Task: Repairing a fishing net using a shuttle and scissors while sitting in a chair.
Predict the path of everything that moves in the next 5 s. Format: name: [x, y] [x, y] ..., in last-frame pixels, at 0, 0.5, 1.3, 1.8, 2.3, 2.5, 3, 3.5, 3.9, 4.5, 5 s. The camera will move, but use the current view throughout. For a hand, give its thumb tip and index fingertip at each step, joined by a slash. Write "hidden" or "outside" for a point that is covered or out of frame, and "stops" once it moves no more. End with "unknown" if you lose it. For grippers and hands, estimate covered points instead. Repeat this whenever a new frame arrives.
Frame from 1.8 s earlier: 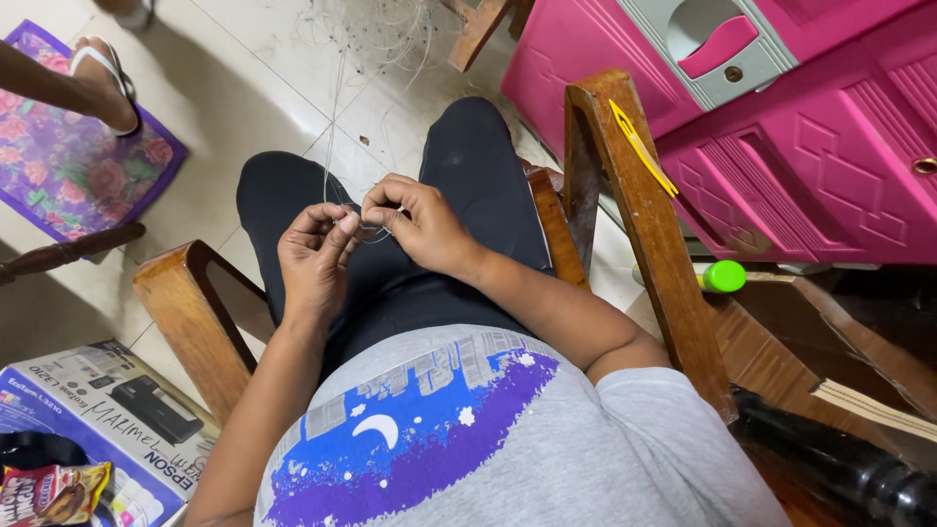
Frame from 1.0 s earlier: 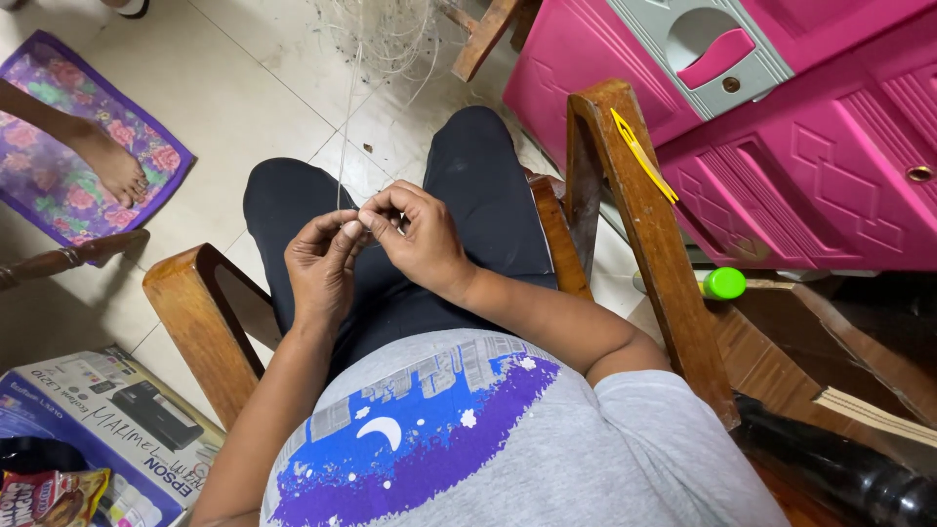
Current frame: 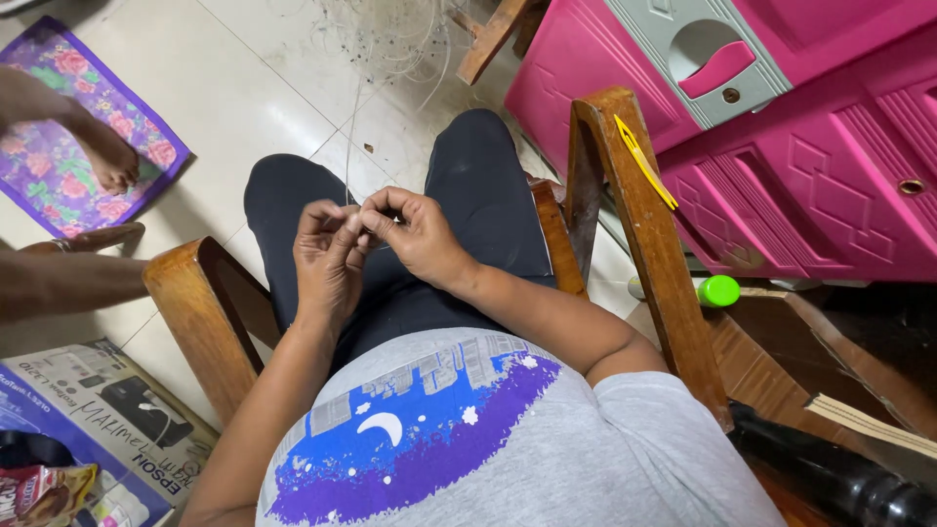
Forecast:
clear nylon fishing net: [354, 209] [362, 212] [365, 221] [354, 216] [350, 220] [348, 221] [358, 227] [365, 233] [362, 229] stops
left hand: [358, 218]/[340, 212] [364, 222]/[359, 212] [354, 226]/[352, 230] [361, 236]/[359, 236] [338, 237]/[344, 226] [330, 236]/[336, 223] [343, 236]/[349, 221] [326, 237]/[345, 214] [352, 225]/[356, 230] [371, 237]/[343, 218] [378, 236]/[359, 228]
right hand: [359, 212]/[357, 218] [363, 210]/[366, 219] [379, 218]/[378, 208] [371, 229]/[365, 227] [389, 239]/[386, 246] [394, 239]/[392, 245] [378, 289]/[382, 291] [413, 244]/[415, 255] [409, 218]/[411, 226] [403, 230]/[400, 236] [383, 251]/[383, 258]

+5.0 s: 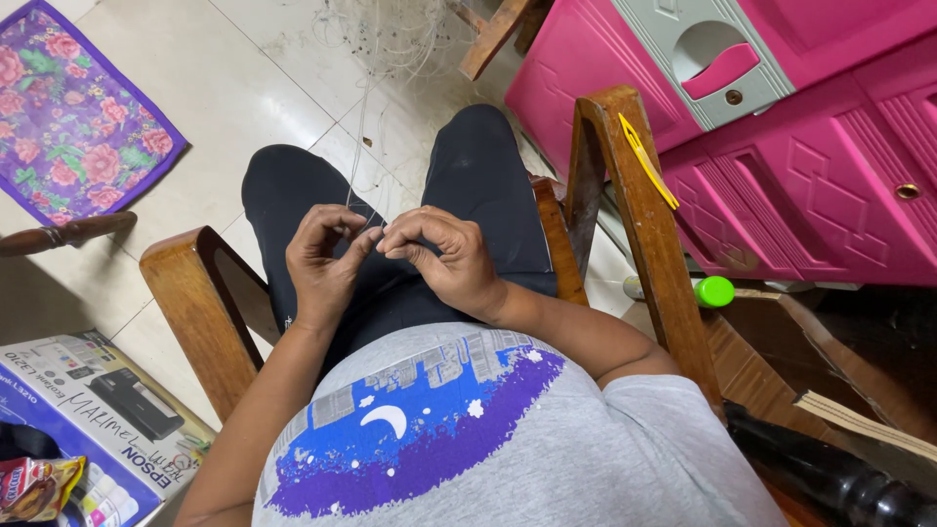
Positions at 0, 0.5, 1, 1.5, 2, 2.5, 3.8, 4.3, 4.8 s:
left hand: [379, 228]/[360, 220] [375, 219]/[366, 213] [365, 215]/[363, 213] [367, 215]/[362, 211] [376, 220]/[369, 211] [356, 214]/[352, 212] [368, 222]/[360, 220] [370, 228]/[363, 223] [378, 229]/[381, 223]
right hand: [387, 243]/[386, 250] [379, 239]/[379, 245] [391, 227]/[389, 222] [372, 195]/[373, 188] [370, 195]/[367, 195] [371, 196]/[370, 209] [384, 235]/[388, 209] [411, 246]/[407, 240] [408, 258]/[404, 264]

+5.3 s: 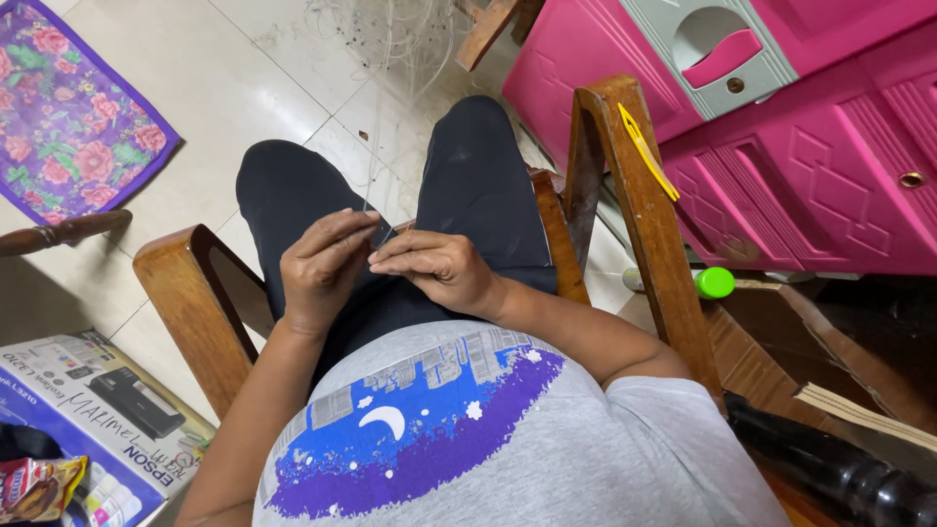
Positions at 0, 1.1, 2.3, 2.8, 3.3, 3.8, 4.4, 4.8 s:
left hand: [376, 235]/[380, 228] [372, 228]/[367, 220] [386, 237]/[383, 231] [358, 217]/[353, 215] [373, 228]/[365, 217] [360, 215]/[364, 219] [361, 226]/[362, 230] [360, 221]/[361, 220]
right hand: [385, 268]/[373, 272] [383, 217]/[383, 206] [369, 211]/[370, 208] [371, 214]/[373, 215] [371, 215]/[374, 217] [362, 218]/[364, 217] [370, 223]/[367, 213] [383, 253]/[379, 257]

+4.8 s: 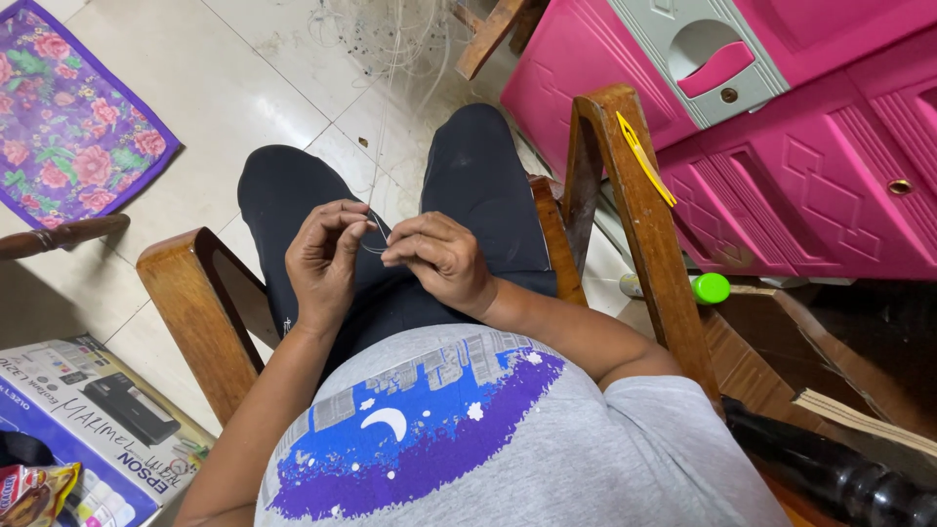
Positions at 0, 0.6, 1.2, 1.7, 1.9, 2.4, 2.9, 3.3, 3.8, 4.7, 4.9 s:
clear nylon fishing net: [373, 224] [379, 227] [362, 221] [329, 170] [314, 169] [319, 183] [306, 198] [316, 197] [292, 178] [301, 185] [317, 194]
yellow netting shuttle: [646, 160] [646, 160] [646, 160] [649, 145] [631, 138] [456, 155] [358, 201] [366, 190] [367, 225] [392, 196] [365, 195]
left hand: [364, 221]/[365, 220] [365, 229]/[357, 194] [349, 223]/[353, 224] [318, 202]/[313, 208] [304, 198]/[304, 204] [326, 196]/[315, 183] [347, 209]/[307, 200] [360, 222]/[323, 206] [326, 202]/[293, 199] [343, 213]/[301, 205] [380, 231]/[320, 209]
right hand: [386, 252]/[383, 257] [429, 226]/[426, 233] [407, 228]/[406, 228] [658, 163]/[667, 153] [633, 154]/[650, 149] [470, 158]/[465, 163] [373, 201]/[375, 209] [382, 183]/[387, 188] [383, 213]/[372, 201] [378, 215]/[365, 191] [384, 202]/[371, 157]

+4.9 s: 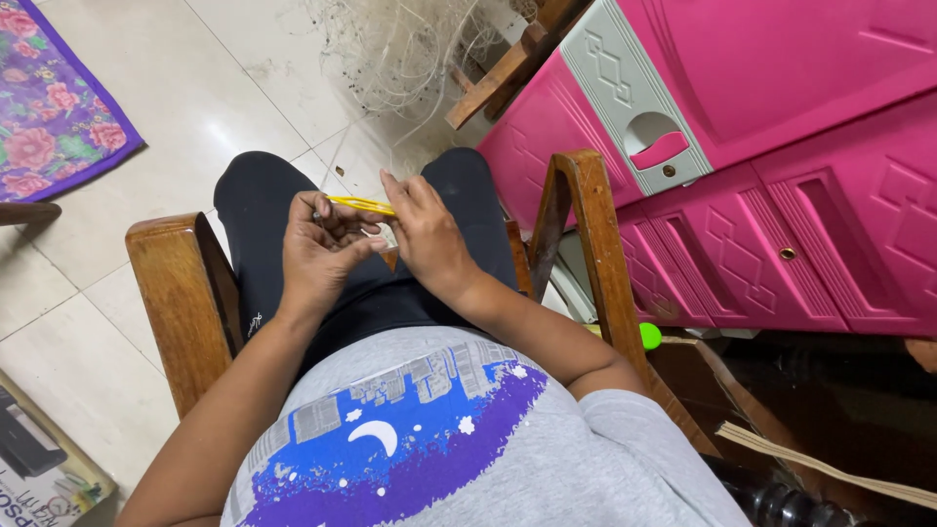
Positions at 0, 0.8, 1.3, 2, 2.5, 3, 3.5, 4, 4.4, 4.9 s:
clear nylon fishing net: [328, 198] [325, 194] [319, 190] [322, 193] [353, 207] [349, 203] [335, 199] [338, 204] stops
yellow netting shuttle: [369, 206] [418, 179] [540, 162] [470, 181] [427, 173] [443, 166] [430, 221] [428, 178] [425, 176] [427, 188]
left hand: [381, 240]/[327, 212] [368, 220]/[319, 209] [362, 223]/[315, 209] [361, 226]/[316, 211] [405, 253]/[352, 226] [396, 249]/[349, 228] [374, 243]/[330, 221] [363, 250]/[330, 222] [347, 235]/[327, 212] [331, 212]/[330, 210]
right hand: [384, 216]/[382, 173] [407, 191]/[390, 194] [529, 160]/[516, 155] [457, 186]/[441, 186] [415, 182]/[394, 181] [434, 174]/[412, 171] [415, 229]/[417, 230] [394, 179]/[400, 184] [383, 182]/[385, 182] [386, 195]/[389, 191]

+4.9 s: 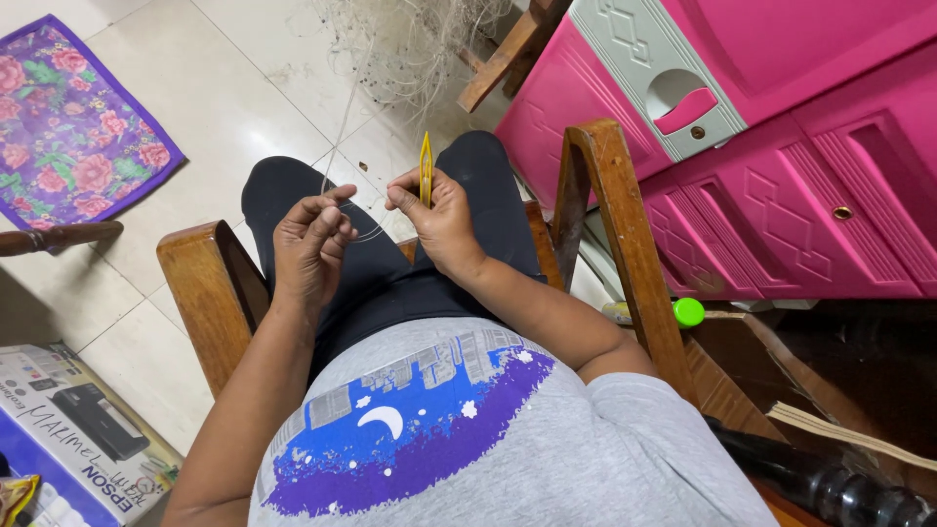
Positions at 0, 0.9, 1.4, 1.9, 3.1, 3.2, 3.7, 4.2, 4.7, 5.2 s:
clear nylon fishing net: [346, 205] [351, 207] [347, 201] [338, 195] [325, 169] [323, 167] [332, 165] [342, 185] stops
yellow netting shuttle: [426, 176] [437, 160] [417, 172] [507, 179] [533, 256] [536, 236] [558, 242] [568, 255] [504, 225] [465, 217]
black-handled metal scissors: hidden hidden hidden hidden hidden hidden [533, 247] [548, 248] [449, 229] [414, 226]
left hand: [335, 209]/[334, 206] [345, 209]/[345, 206] [342, 211]/[336, 210] [335, 202]/[327, 200] [326, 193]/[304, 199] [326, 193]/[306, 199] [340, 192]/[316, 194] [356, 205]/[333, 196] stops
right hand: [386, 187]/[390, 183] [399, 168]/[404, 165] [381, 180]/[386, 176] [474, 181]/[475, 176] [529, 257]/[533, 259] [526, 238]/[530, 241] [541, 253]/[549, 257] [553, 269]/[555, 268] [479, 265]/[489, 243] [451, 256]/[462, 234]

